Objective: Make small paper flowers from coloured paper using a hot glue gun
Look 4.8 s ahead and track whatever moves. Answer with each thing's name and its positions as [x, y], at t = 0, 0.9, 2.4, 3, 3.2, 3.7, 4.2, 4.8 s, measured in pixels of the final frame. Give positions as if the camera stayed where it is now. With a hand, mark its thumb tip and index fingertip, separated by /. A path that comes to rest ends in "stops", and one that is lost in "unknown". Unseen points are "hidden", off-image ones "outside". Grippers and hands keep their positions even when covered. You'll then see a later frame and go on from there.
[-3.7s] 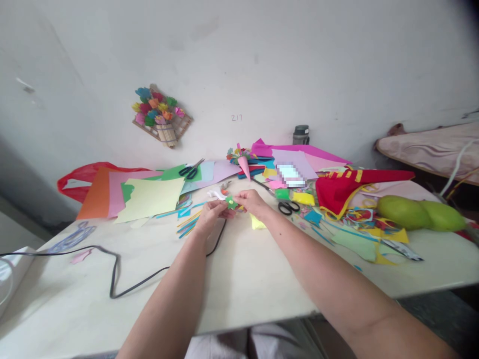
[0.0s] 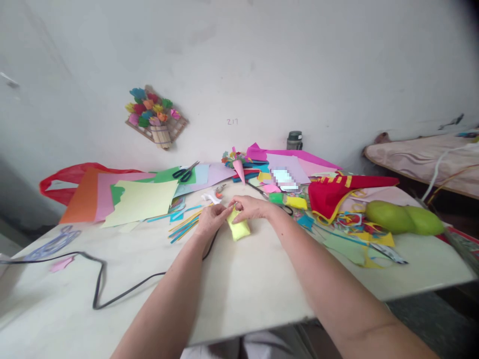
pale yellow clay packet: [239, 226] [223, 204] [233, 217] [221, 204] [233, 211] [238, 214] [232, 207] [234, 211]
left hand: [231, 208]/[227, 215] [211, 196]/[213, 204] [228, 205]/[227, 212] [212, 197]/[213, 203] [225, 203]/[225, 207] [232, 208]/[232, 210] [225, 203]/[225, 204] [226, 205]/[227, 208]
right hand: [235, 223]/[230, 210] [240, 190]/[242, 196] [231, 202]/[232, 205] [241, 188]/[242, 192] [234, 196]/[232, 197] [231, 201]/[231, 201] [237, 193]/[235, 198] [231, 203]/[232, 203]

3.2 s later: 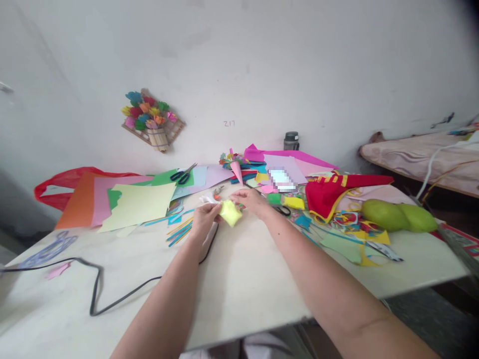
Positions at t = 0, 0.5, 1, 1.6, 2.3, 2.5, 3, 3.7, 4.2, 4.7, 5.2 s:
pale yellow clay packet: [231, 212] [236, 216] [229, 209] [232, 213] [227, 207] [220, 203] [234, 215] [239, 216] [238, 217] [240, 219] [253, 219]
left hand: [223, 205]/[223, 209] [229, 209]/[230, 212] [223, 205]/[223, 206] [224, 207]/[224, 210] [218, 203]/[218, 205] [211, 200]/[211, 202] [225, 208]/[226, 211] [230, 210]/[229, 213] [230, 211]/[228, 213] [231, 212]/[230, 214] [222, 205]/[221, 213]
right hand: [231, 197]/[230, 198] [229, 203]/[229, 203] [234, 195]/[233, 199] [229, 205]/[229, 205] [239, 193]/[239, 194] [250, 182]/[251, 189] [233, 206]/[234, 206] [233, 206]/[235, 207] [233, 210]/[234, 207] [236, 208]/[238, 208] [246, 210]/[249, 210]

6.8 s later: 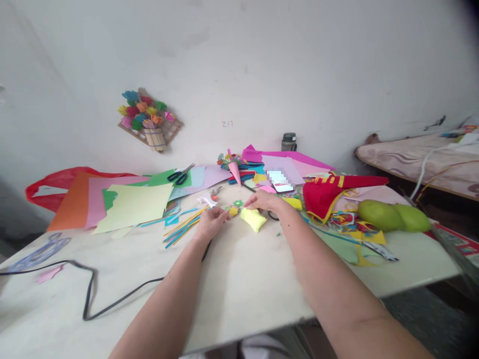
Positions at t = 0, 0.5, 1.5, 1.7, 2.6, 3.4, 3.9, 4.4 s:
pale yellow clay packet: [253, 218] [255, 218] [239, 211] [231, 205] [229, 210] [233, 212] stops
left hand: [230, 211]/[229, 218] [229, 211]/[228, 216] [233, 210]/[233, 214] [229, 206]/[229, 211] [224, 204]/[225, 205] [225, 206]/[228, 206] stops

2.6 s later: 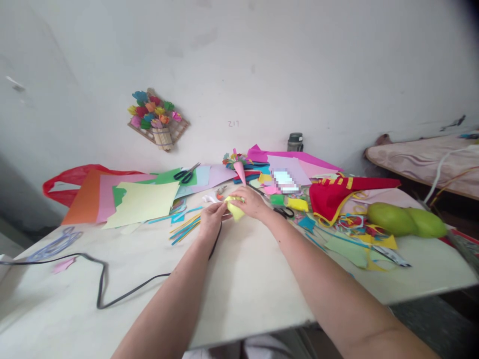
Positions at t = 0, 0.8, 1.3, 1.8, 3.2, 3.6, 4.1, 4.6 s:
pale yellow clay packet: [235, 209] [239, 211] [240, 211] [241, 213] [266, 218] stops
green clay packet: [277, 200] [277, 200] [277, 200] [277, 200] [277, 200] [274, 195] [251, 195] [240, 207]
left hand: [229, 203]/[231, 204] [231, 205]/[233, 206] [231, 205]/[234, 207] [232, 206]/[234, 209] stops
right hand: [232, 201]/[228, 198] [235, 201]/[231, 201] [236, 200]/[231, 199] [238, 205]/[233, 203] [271, 203]/[278, 197] [275, 196]/[275, 194] [255, 183]/[256, 190] [242, 194]/[245, 199]

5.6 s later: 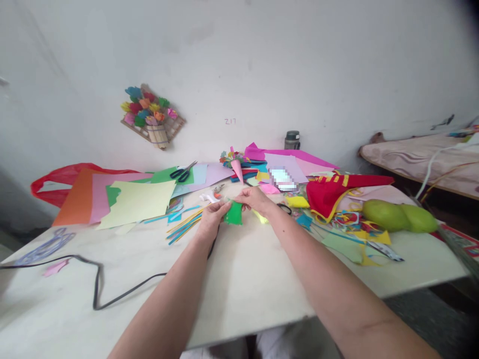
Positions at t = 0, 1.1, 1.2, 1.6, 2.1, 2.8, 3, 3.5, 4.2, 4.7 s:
green clay packet: [234, 212] [233, 218] [232, 218] [231, 218] [231, 220] [224, 200] [224, 199] [225, 198] [227, 199] [230, 198]
right hand: [233, 199]/[239, 202] [237, 203]/[237, 207] [237, 204]/[237, 208] [238, 206]/[236, 208] [238, 210]/[237, 212] [234, 200]/[230, 203] [233, 200]/[229, 201] [232, 198]/[230, 200] [232, 198]/[229, 195] [235, 195]/[234, 196]

